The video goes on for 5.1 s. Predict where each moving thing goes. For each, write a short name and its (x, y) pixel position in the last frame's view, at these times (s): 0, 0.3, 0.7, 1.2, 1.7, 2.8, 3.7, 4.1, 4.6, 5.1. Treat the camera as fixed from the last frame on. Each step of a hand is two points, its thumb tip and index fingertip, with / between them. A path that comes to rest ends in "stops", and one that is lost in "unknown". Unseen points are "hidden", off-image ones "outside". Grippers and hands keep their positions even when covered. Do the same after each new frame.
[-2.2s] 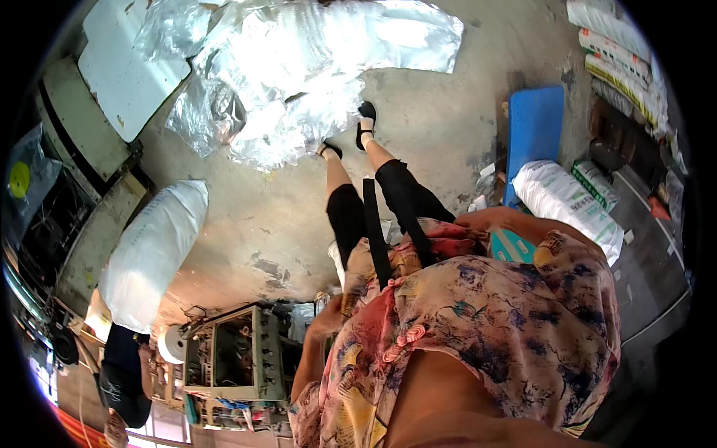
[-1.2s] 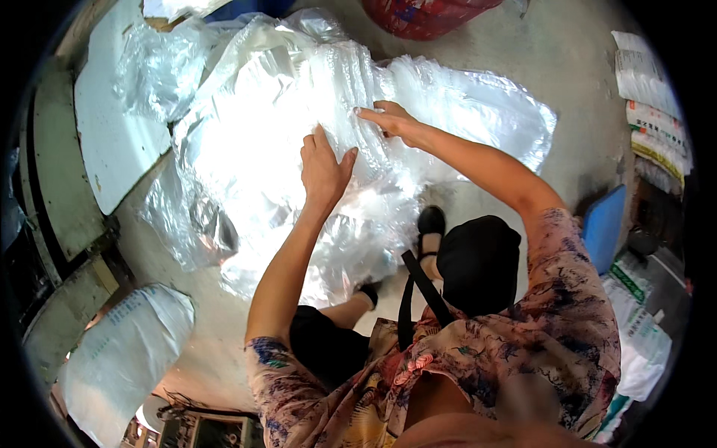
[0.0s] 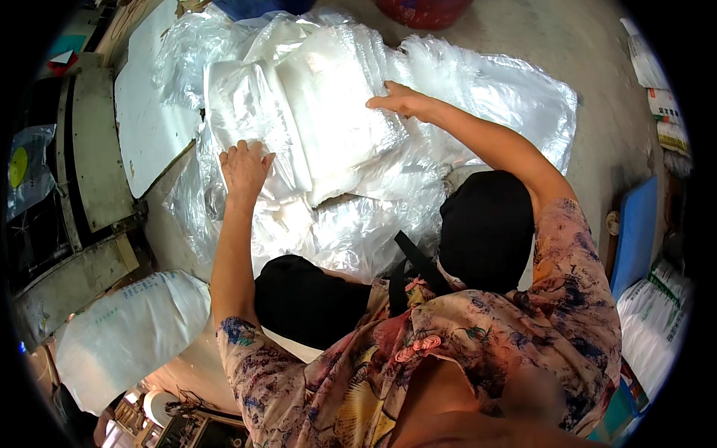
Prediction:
bundle of clear plastic bags: (499, 106) (499, 106) (499, 106) (499, 106) (499, 106) (489, 109) (526, 91) (525, 72) (518, 65) (493, 50)
left hand: (270, 157)/(256, 152) (259, 165)/(248, 159) (386, 116)/(382, 108) (425, 110)/(394, 115) (435, 135)/(394, 103) (421, 138)/(395, 99) (531, 78)/(515, 56) (506, 92)/(494, 41) (522, 102)/(544, 71) (476, 62)/outside
right hand: (365, 107)/(384, 88) (399, 73)/(394, 73) (489, 127)/(486, 128) (457, 119)/(445, 118) (474, 122)/(473, 114) (434, 151)/(441, 115) (538, 137)/(535, 110) (582, 111)/(580, 84) (577, 69)/(598, 66) (569, 66)/(591, 65)

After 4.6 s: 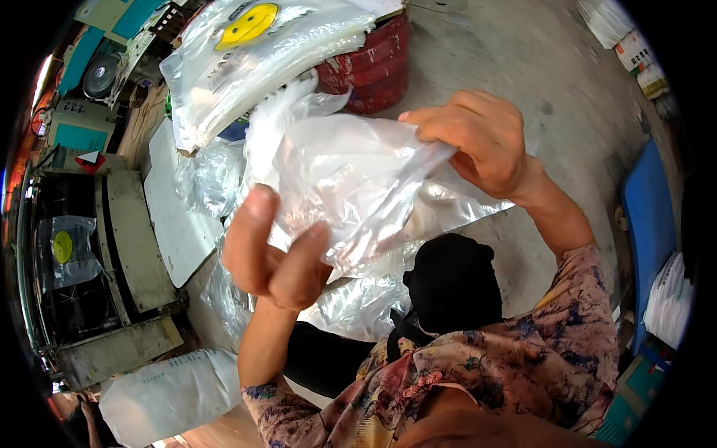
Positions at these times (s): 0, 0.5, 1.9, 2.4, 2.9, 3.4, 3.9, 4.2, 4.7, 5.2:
bundle of clear plastic bags: (353, 185) (340, 176) (243, 152) (286, 313) (300, 371) (245, 380) (330, 340) (323, 346) stops
left hand: (347, 222)/(304, 224) (314, 206)/(289, 151) unknown
right hand: (429, 138)/(431, 130) (426, 137)/(424, 134) (433, 150)/(426, 139) (421, 79)/(406, 62) (291, 203)/(270, 176) (225, 319)/(221, 323) (319, 274)/(317, 284) (331, 355)/(312, 363) (320, 299)/(293, 297) (380, 260)/(350, 260)

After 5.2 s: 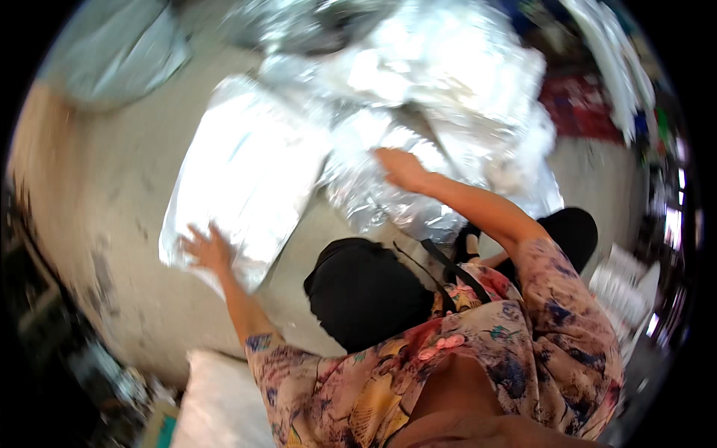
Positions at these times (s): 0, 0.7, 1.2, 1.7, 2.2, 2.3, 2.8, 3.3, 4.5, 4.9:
bundle of clear plastic bags: hidden (484, 69) (484, 69) (495, 78) (578, 122) (609, 139) (602, 210) (493, 124) (465, 163) (344, 167)
left hand: (211, 225)/(187, 226) (282, 109)/(273, 73) (423, 151)/(430, 118) (459, 121)/(461, 102) (465, 87)/(463, 70) (480, 79)/(490, 42) (523, 112)/(591, 58) (538, 136)/(476, 59) (547, 137)/(447, 56) unknown
right hand: (382, 176)/(369, 149) (523, 117)/(520, 114) (410, 72)/(418, 53) (496, 97)/(482, 83) (564, 132)/(568, 121) (588, 160)/(582, 139) (633, 167)/(601, 154) (533, 89)/(478, 56) (520, 163)/(492, 114) (464, 134)/(446, 116)

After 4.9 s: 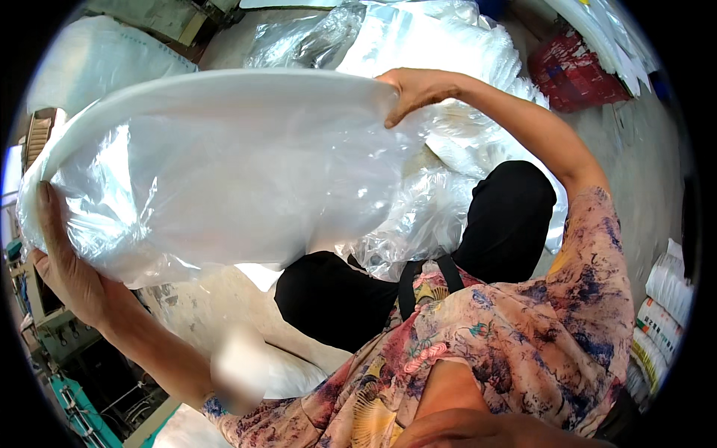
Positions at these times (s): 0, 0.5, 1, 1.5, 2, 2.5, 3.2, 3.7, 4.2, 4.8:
bundle of clear plastic bags: (230, 174) (300, 193) (209, 199) (255, 202) (264, 206) stops
bundle of clear plastic bags: hidden hidden hidden hidden hidden hidden (366, 60) (364, 53) outside (286, 143)
left hand: (50, 193)/(53, 181) (152, 221)/(152, 213) (201, 301)/(198, 292) (249, 293)/(245, 285) (223, 236)/(206, 231) (241, 238)/(224, 235) (227, 230)/(211, 224) (244, 201)/(234, 182) (251, 95)/(222, 58) (186, 24)/(178, 4)
right hand: (388, 124)/(375, 113) (377, 43)/(378, 37) (288, 95)/(265, 99) (321, 145)/(307, 150) (240, 192)/(222, 177) (283, 168)/(262, 153) (392, 69)/(382, 58) (396, 39)/(401, 38) unknown

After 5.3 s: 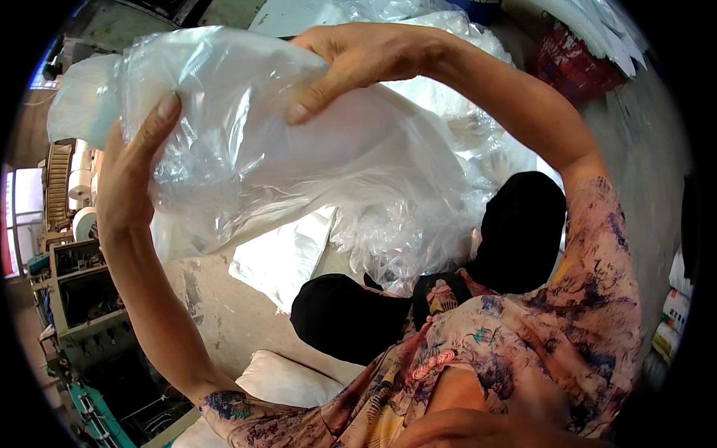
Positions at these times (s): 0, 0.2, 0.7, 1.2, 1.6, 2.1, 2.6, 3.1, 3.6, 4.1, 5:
bundle of clear plastic bags: (286, 140) (222, 160) (260, 222) (219, 237) (259, 236) (275, 228) (275, 228) (275, 228) (279, 226) (266, 224) (280, 222)
left hand: (144, 95)/(157, 88) (55, 170)/(56, 141) (135, 277)/(135, 268) (230, 327)/(225, 318) (264, 319)/(259, 306) (252, 259)/(232, 258) (253, 260)/(233, 259) (253, 260)/(233, 259) (307, 283)/(307, 279) (274, 273)/(265, 268) (275, 265)/(256, 262)
right hand: (305, 125)/(290, 112) (359, 127)/(350, 119) (354, 79)/(352, 75) (309, 116)/(284, 122) (330, 174)/(310, 169) (287, 179)/(265, 163) (284, 189)/(263, 174) (353, 212)/(314, 200) (354, 222)/(355, 220) (300, 232)/(301, 230) (303, 180)/(286, 163)

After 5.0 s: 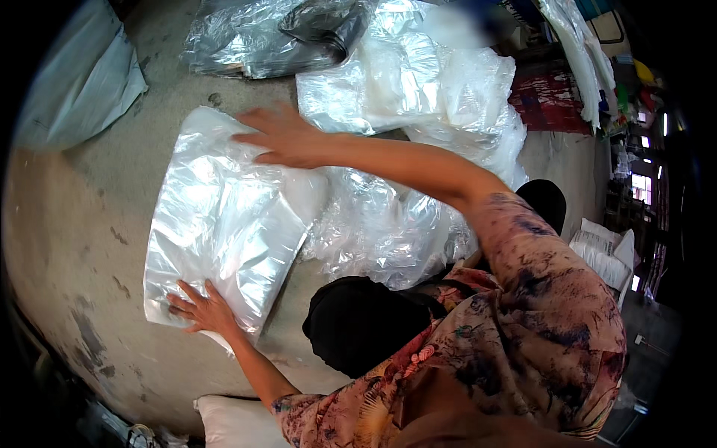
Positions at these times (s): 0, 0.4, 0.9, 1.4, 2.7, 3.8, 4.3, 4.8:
bundle of clear plastic bags: hidden (389, 73) (389, 73) (368, 79) (613, 221) (572, 375) (288, 337) (225, 253)
left hand: (205, 282)/(178, 282) (196, 287)/(170, 280) (298, 202)/(278, 170) (303, 265)/(289, 243) unknown
right hand: (262, 165)/(238, 138) (362, 106)/(350, 94) (418, 65)/(401, 49) (376, 91)/(386, 61) (611, 190)/(587, 47) (496, 179)/(476, 162) (470, 15)/(455, 2) (347, 125)/(324, 138)

